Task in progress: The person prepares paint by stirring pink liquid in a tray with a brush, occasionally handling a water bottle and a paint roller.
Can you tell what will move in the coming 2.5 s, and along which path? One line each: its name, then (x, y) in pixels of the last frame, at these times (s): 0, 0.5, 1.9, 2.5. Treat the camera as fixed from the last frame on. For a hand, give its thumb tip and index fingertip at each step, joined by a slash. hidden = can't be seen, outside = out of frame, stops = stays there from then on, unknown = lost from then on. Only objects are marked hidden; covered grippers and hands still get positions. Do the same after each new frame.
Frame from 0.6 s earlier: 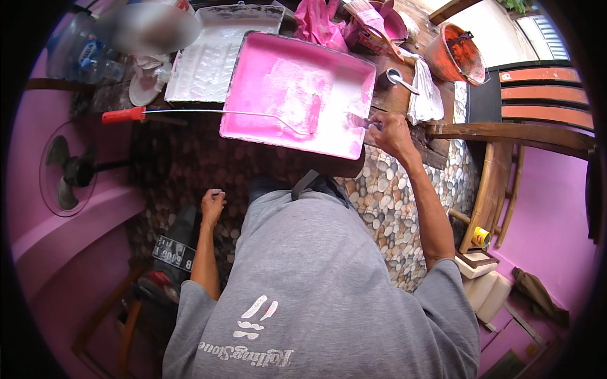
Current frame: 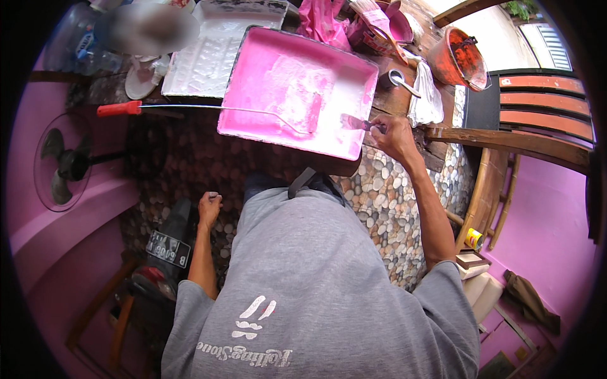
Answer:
small dark-handled paintbrush: (360, 124) (360, 107) (364, 84) (356, 108)
left hand: (219, 196)/(217, 193) (220, 198)/(218, 196) (223, 206)/(221, 205) (226, 205)/(224, 203)
right hand: (377, 130)/(375, 123) (376, 110)/(375, 104) (378, 86)/(374, 81) (368, 118)/(364, 111)

